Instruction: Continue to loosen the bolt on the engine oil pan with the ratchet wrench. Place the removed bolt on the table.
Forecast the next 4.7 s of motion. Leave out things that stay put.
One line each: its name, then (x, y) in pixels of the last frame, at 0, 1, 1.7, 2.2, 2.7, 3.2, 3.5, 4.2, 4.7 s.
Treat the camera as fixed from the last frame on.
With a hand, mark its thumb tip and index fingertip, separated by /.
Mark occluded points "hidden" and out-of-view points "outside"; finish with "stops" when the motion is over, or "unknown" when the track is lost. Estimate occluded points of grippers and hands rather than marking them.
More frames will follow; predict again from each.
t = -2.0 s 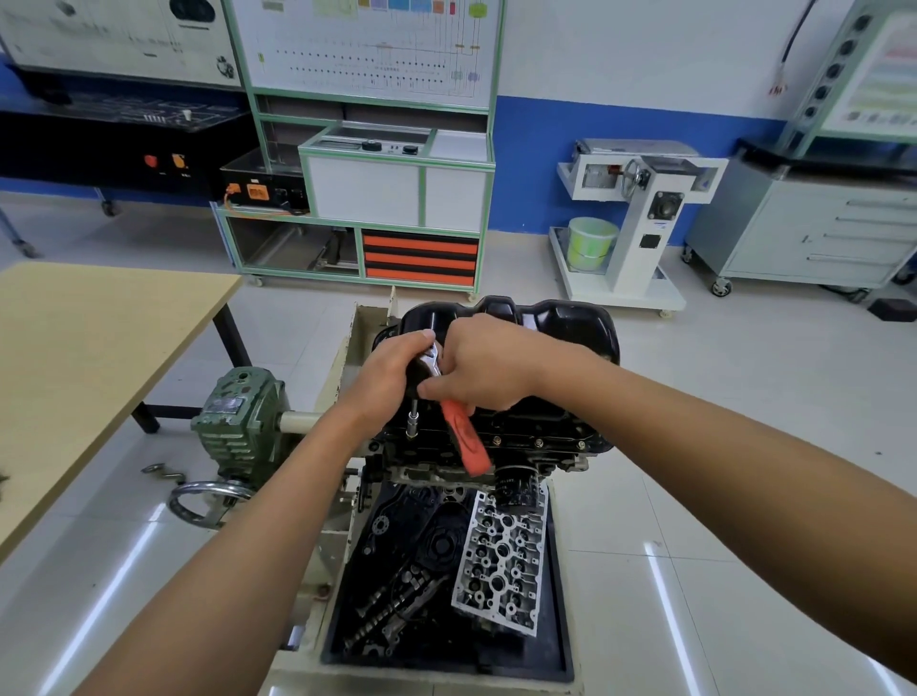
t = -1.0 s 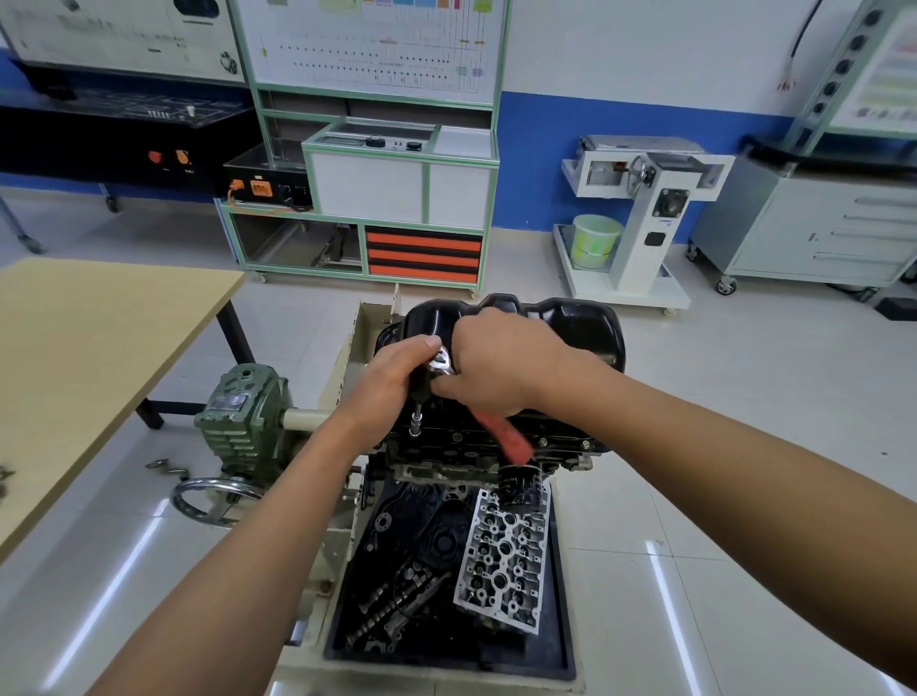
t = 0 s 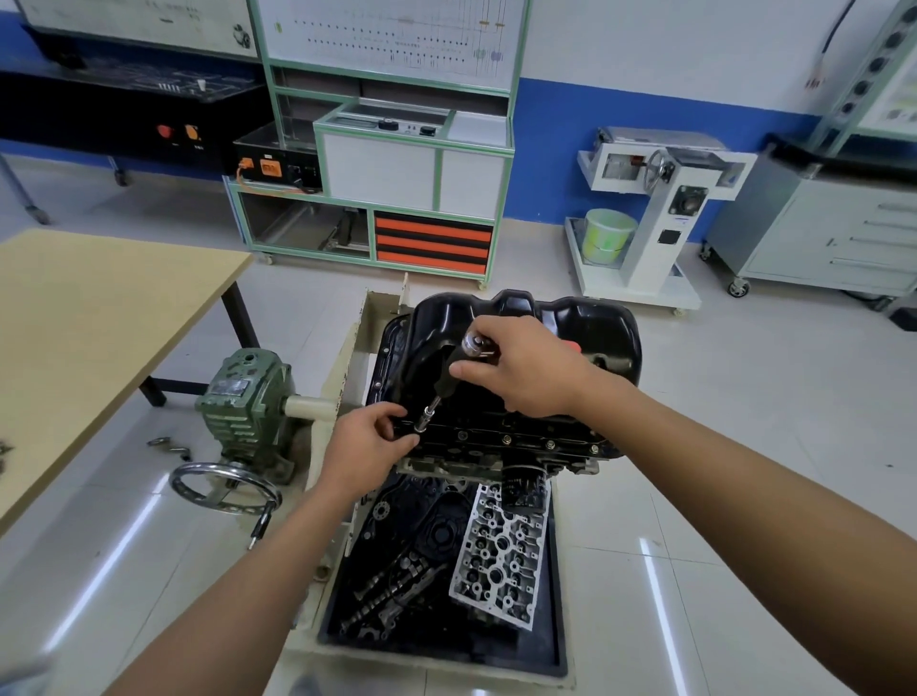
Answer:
red-handled ratchet wrench with socket extension: (470, 349) (468, 345) (215, 270) (58, 348) (85, 375) (81, 349) (154, 238) (523, 330) (535, 356)
small silver bolt: (418, 431) (407, 418) (119, 378) outside hidden hidden hidden hidden hidden
left hand: (417, 437)/(408, 415) (424, 412)/(420, 420) (134, 385)/(131, 373) outside outside (9, 417)/(10, 394) (155, 274)/(156, 240) (512, 379)/(514, 352) (530, 393)/(517, 377)
right hand: (450, 362)/(476, 359) (470, 320)/(496, 334) (201, 262)/(215, 280) (44, 343)/(70, 357) (77, 373)/(96, 381) (69, 348)/(92, 359) (121, 248)/(149, 257) (494, 349)/(516, 350) (520, 375)/(528, 367)

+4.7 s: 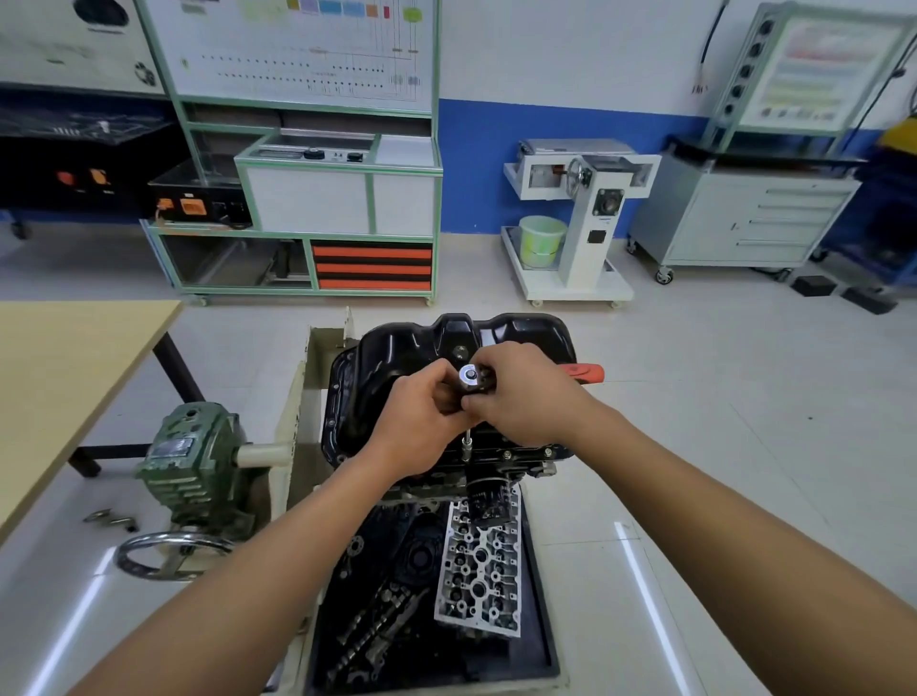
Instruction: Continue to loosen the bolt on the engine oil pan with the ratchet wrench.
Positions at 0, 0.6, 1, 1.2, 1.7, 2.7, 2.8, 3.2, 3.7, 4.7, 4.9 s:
red-handled ratchet wrench with socket extension: (477, 377) (478, 376) (476, 341) (452, 377) (474, 382) (499, 373) (501, 387) (508, 391) (508, 349) (523, 394) (508, 374)
left hand: (478, 413)/(464, 399) (472, 404)/(472, 410) (472, 416)/(468, 404) (469, 416)/(464, 397) (493, 421)/(478, 407) (486, 393)/(488, 386) (493, 393)/(493, 391) (505, 408)/(510, 395) (523, 347)/(501, 415) (526, 381)/(517, 433) (537, 390)/(514, 433)
right hand: (465, 398)/(471, 390) (461, 383)/(500, 399) (452, 400)/(457, 366) (463, 388)/(466, 374) (511, 397)/(519, 405) (527, 392)/(559, 388) (512, 425)/(559, 420) (544, 403)/(569, 399) (512, 344)/(498, 341) (561, 376)/(558, 384) (523, 352)/(489, 355)

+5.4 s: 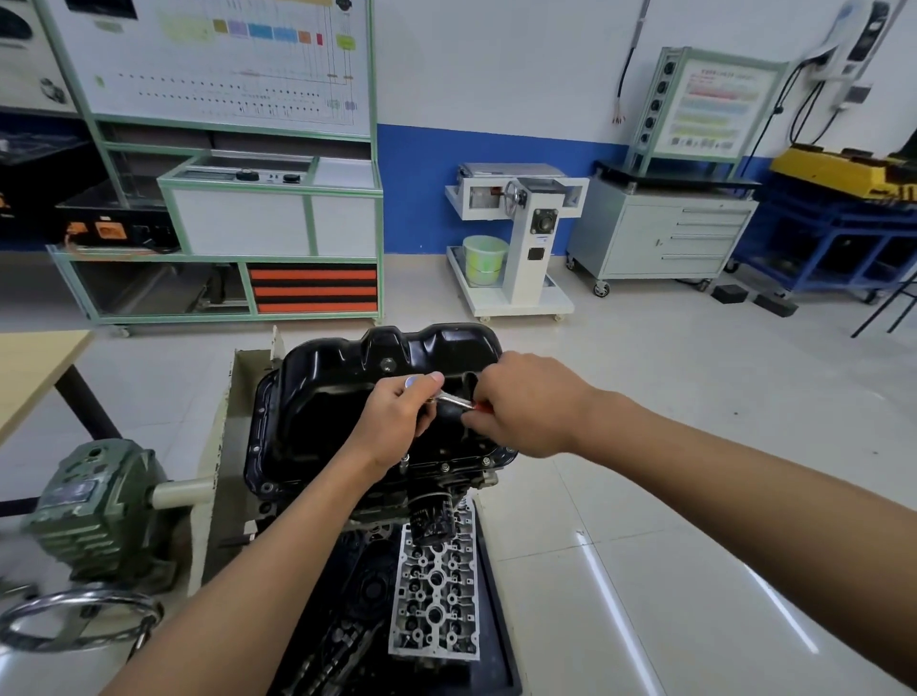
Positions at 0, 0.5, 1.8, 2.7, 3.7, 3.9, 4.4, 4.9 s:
red-handled ratchet wrench with socket extension: (450, 399) (450, 432) (431, 423) (427, 373) (446, 399) (435, 386) (439, 379) (428, 429)
left hand: (437, 372)/(433, 413) (443, 380)/(452, 419) (437, 362)/(447, 412) (451, 384)/(440, 435) (431, 368)/(436, 424) (433, 371)/(441, 426) (423, 364)/(432, 417) (431, 367)/(445, 418)
right hand: (459, 411)/(497, 414) (446, 462)/(492, 463) (412, 458)/(462, 451) (448, 361)/(418, 358) (469, 419)/(495, 412) (465, 362)/(450, 362) (457, 375)/(463, 374) (405, 457)/(460, 458)

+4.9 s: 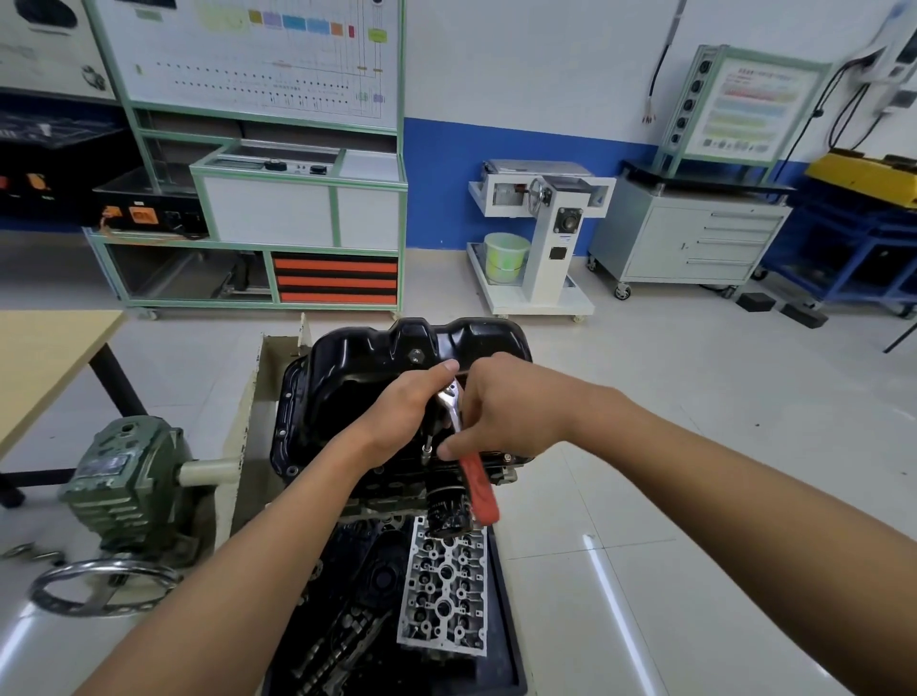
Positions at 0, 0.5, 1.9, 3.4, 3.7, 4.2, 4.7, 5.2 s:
red-handled ratchet wrench with socket extension: (457, 420) (469, 396) (475, 388) (473, 389) (462, 365) (470, 370) (451, 421) (474, 373)
left hand: (462, 359)/(473, 411) (450, 366)/(456, 408) (447, 369)/(458, 405) (448, 372)/(461, 411) (456, 368)/(469, 412) stops
right hand: (434, 447)/(490, 451) (491, 420)/(514, 408) (513, 393)/(512, 399) (507, 398)/(503, 393) (499, 331)/(491, 337) (492, 362)/(503, 357) (430, 460)/(480, 447) (517, 350)/(510, 360)

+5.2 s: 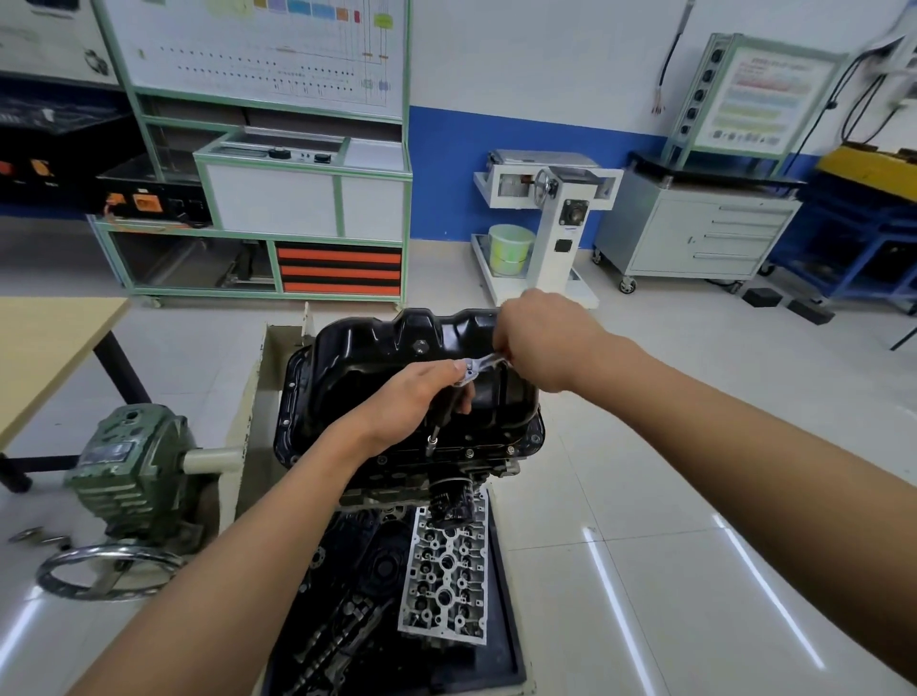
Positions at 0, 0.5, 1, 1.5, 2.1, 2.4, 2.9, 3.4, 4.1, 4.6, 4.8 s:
red-handled ratchet wrench with socket extension: (480, 364) (457, 349) (433, 425) (476, 411) (456, 350) (477, 360) (445, 412) (480, 374) (471, 356) (441, 409) (456, 410)
left hand: (465, 356)/(472, 402) (467, 354)/(464, 408) (470, 358)/(459, 389) (462, 362)/(462, 398) (463, 351)/(474, 399) (457, 354)/(469, 394) (463, 360)/(462, 394) (463, 362)/(467, 404) (455, 349)/(465, 390) stops
right hand: (524, 342)/(516, 351) (473, 332)/(450, 335) (395, 437)/(459, 445) (478, 455)/(518, 440) (486, 326)/(449, 325) (506, 354)/(519, 361) (404, 429)/(468, 431) (512, 376)/(525, 366) (498, 351)/(503, 351) (413, 410)/(463, 422) (427, 437)/(473, 430)

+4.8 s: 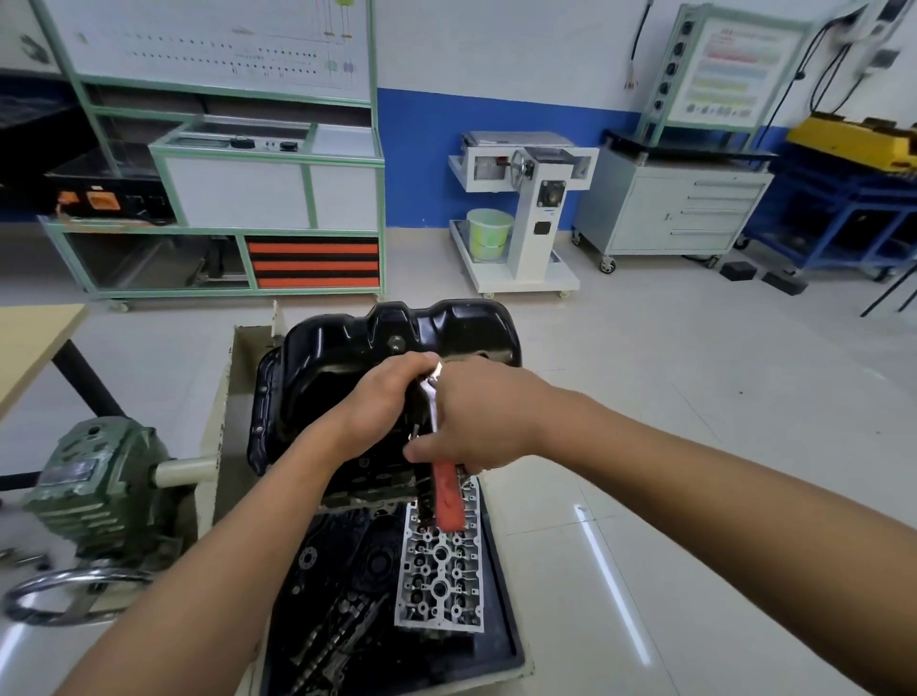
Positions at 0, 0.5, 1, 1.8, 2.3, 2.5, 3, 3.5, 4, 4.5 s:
red-handled ratchet wrench with socket extension: (434, 410) (461, 369) (440, 352) (450, 413) (455, 366) (447, 351) (454, 409) (458, 388) (429, 347) (452, 391)
left hand: (438, 355)/(439, 391) (440, 354)/(453, 395) (431, 356)/(450, 395) (440, 353)/(446, 399) (453, 352)/(456, 411) (457, 347)/(456, 407) (450, 340)/(452, 399) (440, 357)/(440, 405) (426, 344)/(441, 397) (435, 338)/(446, 390)
right hand: (404, 442)/(452, 431) (489, 367)/(504, 354) (468, 326)/(439, 316) (446, 452)/(478, 433) (468, 320)/(459, 326) (451, 324)/(435, 329) (433, 445)/(496, 443) (507, 415)/(514, 420) (481, 348)/(425, 294) (439, 413)/(494, 406)

